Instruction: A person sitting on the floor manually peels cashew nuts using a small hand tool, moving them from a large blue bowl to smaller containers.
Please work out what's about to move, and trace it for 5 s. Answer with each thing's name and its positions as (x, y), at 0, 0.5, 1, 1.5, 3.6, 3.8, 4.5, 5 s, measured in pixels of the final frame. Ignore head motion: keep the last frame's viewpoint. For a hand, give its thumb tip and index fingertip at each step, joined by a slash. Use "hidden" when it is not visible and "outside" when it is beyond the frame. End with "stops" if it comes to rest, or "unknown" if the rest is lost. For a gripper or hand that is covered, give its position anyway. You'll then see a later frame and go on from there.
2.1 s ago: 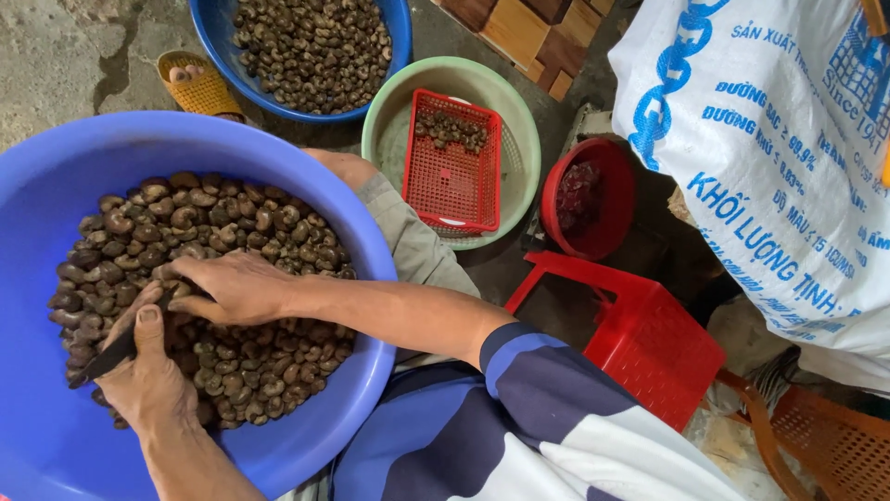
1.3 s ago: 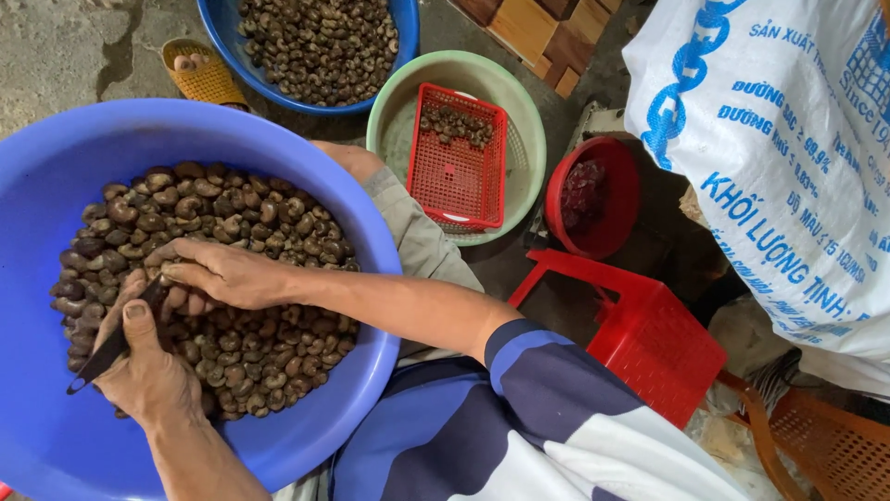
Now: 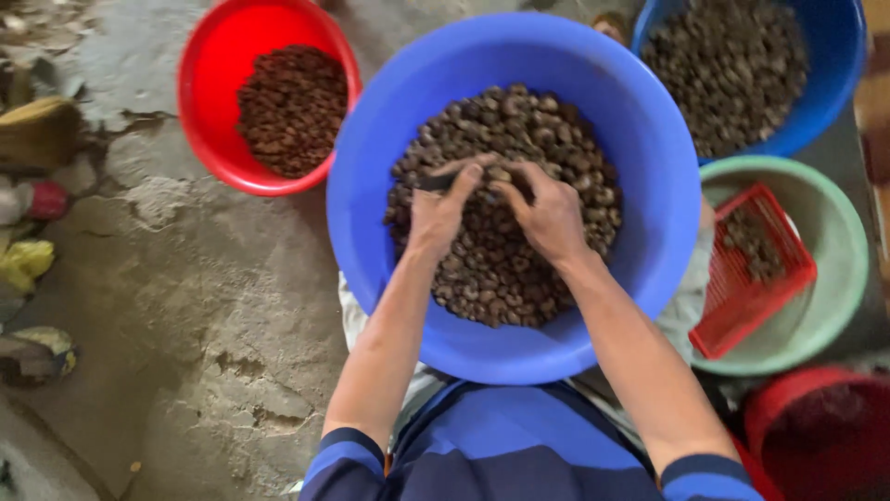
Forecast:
small black peeling knife: (439, 182) (449, 184) (454, 184) (449, 181) (415, 158) (417, 159) (416, 160) (441, 166)
left hand: (479, 168)/(488, 162) (480, 171)/(492, 159) (488, 173)/(497, 162) (483, 167)/(493, 160) (450, 148)/(449, 140) (456, 149)/(452, 141) (458, 147)/(449, 137) (476, 153)/(478, 145)
right hand: (499, 187)/(507, 172) (504, 181)/(501, 183) (500, 181)/(493, 181) (556, 167)/(554, 157) outside outside unknown

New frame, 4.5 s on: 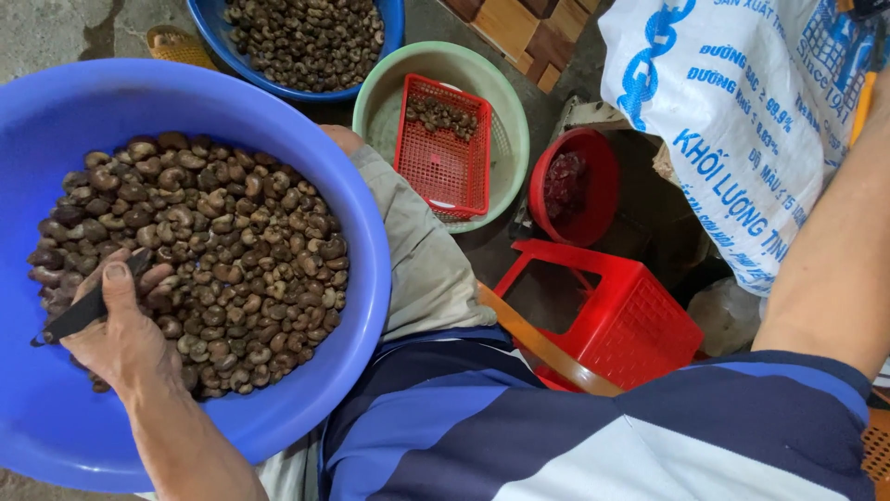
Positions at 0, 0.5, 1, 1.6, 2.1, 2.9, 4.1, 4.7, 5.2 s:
small black peeling knife: (88, 306) (128, 288) (134, 280) (143, 276) (151, 272) (149, 271) (151, 271) (140, 277) (143, 278)
left hand: (119, 262)/(112, 256) (145, 251)/(149, 239) (130, 247)/(141, 237) (148, 246)/(162, 224) (155, 247)/(164, 229) (156, 244)/(170, 225) (161, 244)/(173, 223) (143, 246)/(160, 225) (153, 249)/(160, 225)

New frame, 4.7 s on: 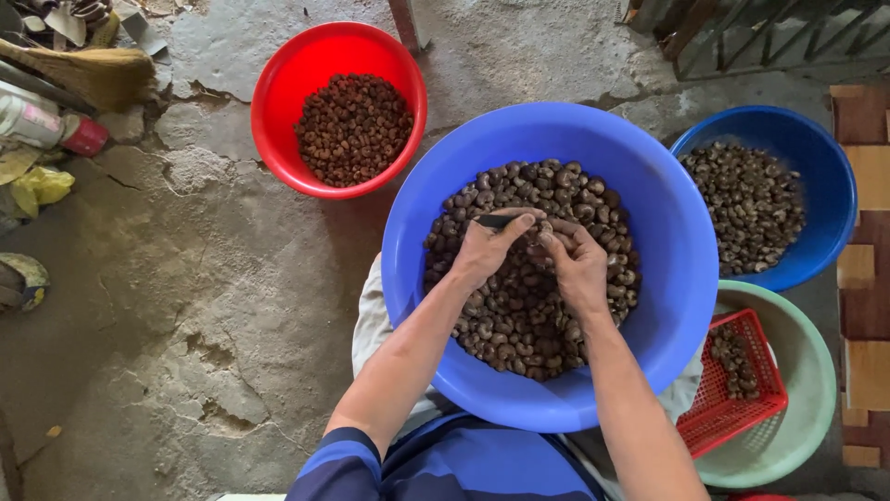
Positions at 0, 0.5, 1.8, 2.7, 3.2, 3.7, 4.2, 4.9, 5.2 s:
small black peeling knife: (498, 221) (502, 225) (495, 225) (493, 225) (493, 225) (498, 232) (490, 229) (488, 226) (480, 223)
brown cashew nut: (544, 227) (547, 224) (549, 225) (543, 227) (547, 228) (550, 240) (561, 237) hidden hidden
left hand: (529, 215)/(538, 212) (534, 223)/(543, 214) (530, 216)/(540, 209) (528, 220)/(536, 214) (524, 218)/(537, 212) (534, 227)/(542, 222) (529, 225)/(537, 223) (518, 224)/(521, 215) (512, 215)/(515, 205)
right hand: (545, 235)/(549, 226) (555, 229)/(546, 228) (562, 229)/(550, 227) (554, 235)/(547, 231) (554, 236)/(552, 225) (545, 241)/(556, 222) (552, 245)/(564, 227) (733, 381)/(759, 380) (651, 264)/(659, 247)

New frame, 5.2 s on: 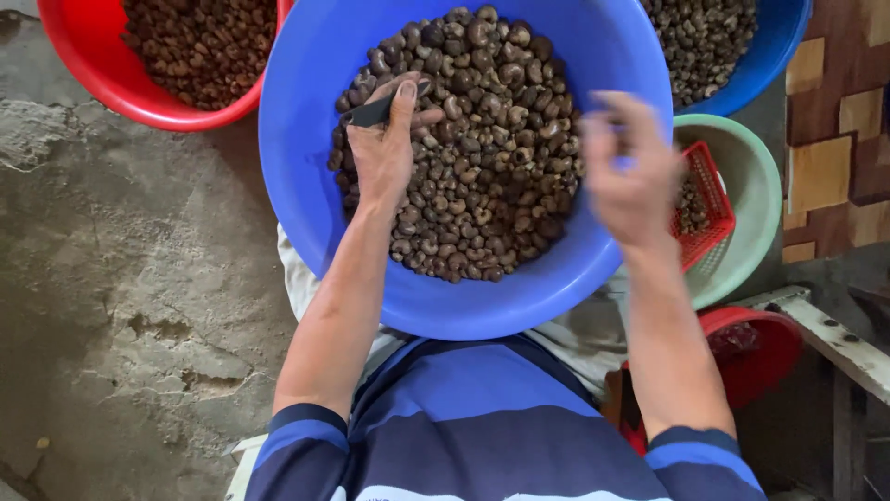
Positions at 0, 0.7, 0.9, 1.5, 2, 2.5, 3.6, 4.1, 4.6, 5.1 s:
small black peeling knife: (375, 111) (407, 121) (406, 124) (403, 124) (391, 125) (388, 127) (398, 134) stops
left hand: (411, 90)/(416, 74) (442, 102)/(453, 94) (443, 106)/(455, 98) (445, 109)/(456, 99) (433, 111)/(449, 101) (429, 111)/(447, 99) (437, 118)/(450, 109) (445, 123)/(453, 116) (439, 114)/(451, 103) (443, 116)/(457, 101)
right hand: (592, 117)/(599, 92) (461, 122)/(463, 114) (465, 114)/(460, 106) (461, 128)/(465, 99) (459, 129)/(467, 101) (462, 127)/(467, 102) (463, 132)/(470, 106) (461, 134)/(471, 109) (460, 132)/(469, 104) (464, 129)/(465, 101)

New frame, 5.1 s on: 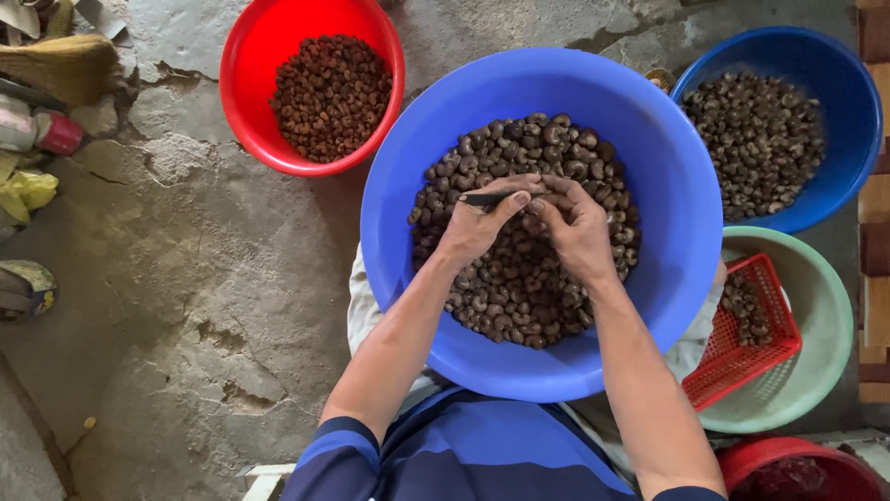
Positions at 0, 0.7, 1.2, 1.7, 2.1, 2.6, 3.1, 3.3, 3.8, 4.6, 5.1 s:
small black peeling knife: (488, 199) (484, 194) (488, 194) (487, 197) (466, 185) (474, 184) (457, 181) (461, 181) (468, 183) (471, 191) (467, 192)
left hand: (523, 191)/(536, 182) (522, 188)/(534, 179) (521, 189)/(536, 183) (528, 191)/(540, 184) (503, 180)/(513, 176) (507, 181)/(515, 171) (491, 170)/(496, 157) (494, 171)/(498, 162) (497, 172)/(504, 167) (505, 180)/(515, 169) (502, 180)/(515, 171)
right hand: (538, 205)/(542, 183) (549, 199)/(551, 182) (553, 195)/(554, 177) (545, 204)/(553, 188) (686, 218)/(707, 196) (740, 334)/(750, 327) (551, 216)/(550, 196) (514, 215)/(502, 190) (541, 188)/(542, 184) (537, 189)/(524, 177) (528, 194)/(526, 180)

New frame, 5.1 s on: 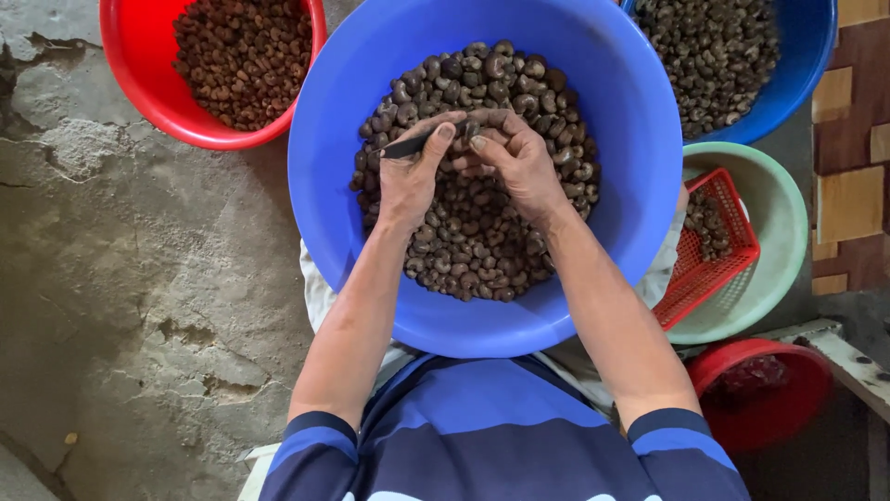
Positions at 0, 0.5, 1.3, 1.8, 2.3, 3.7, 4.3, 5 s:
small black peeling knife: (410, 146) (416, 147) (407, 146) (414, 147) (421, 151) (412, 139) (416, 140) (444, 142)
left hand: (446, 128)/(461, 115) (454, 132)/(467, 117) (441, 130)/(458, 117) (450, 130)/(466, 120) (460, 134)/(471, 120) (447, 128)/(450, 114) (451, 126)/(453, 109) (464, 128)/(470, 117)
right hand: (478, 140)/(475, 123) (492, 131)/(477, 117) (477, 143)/(477, 120) (480, 142)/(485, 120) (484, 140)/(485, 111) (726, 209)/(736, 204) (747, 181)/(779, 154) (489, 157)/(503, 142)

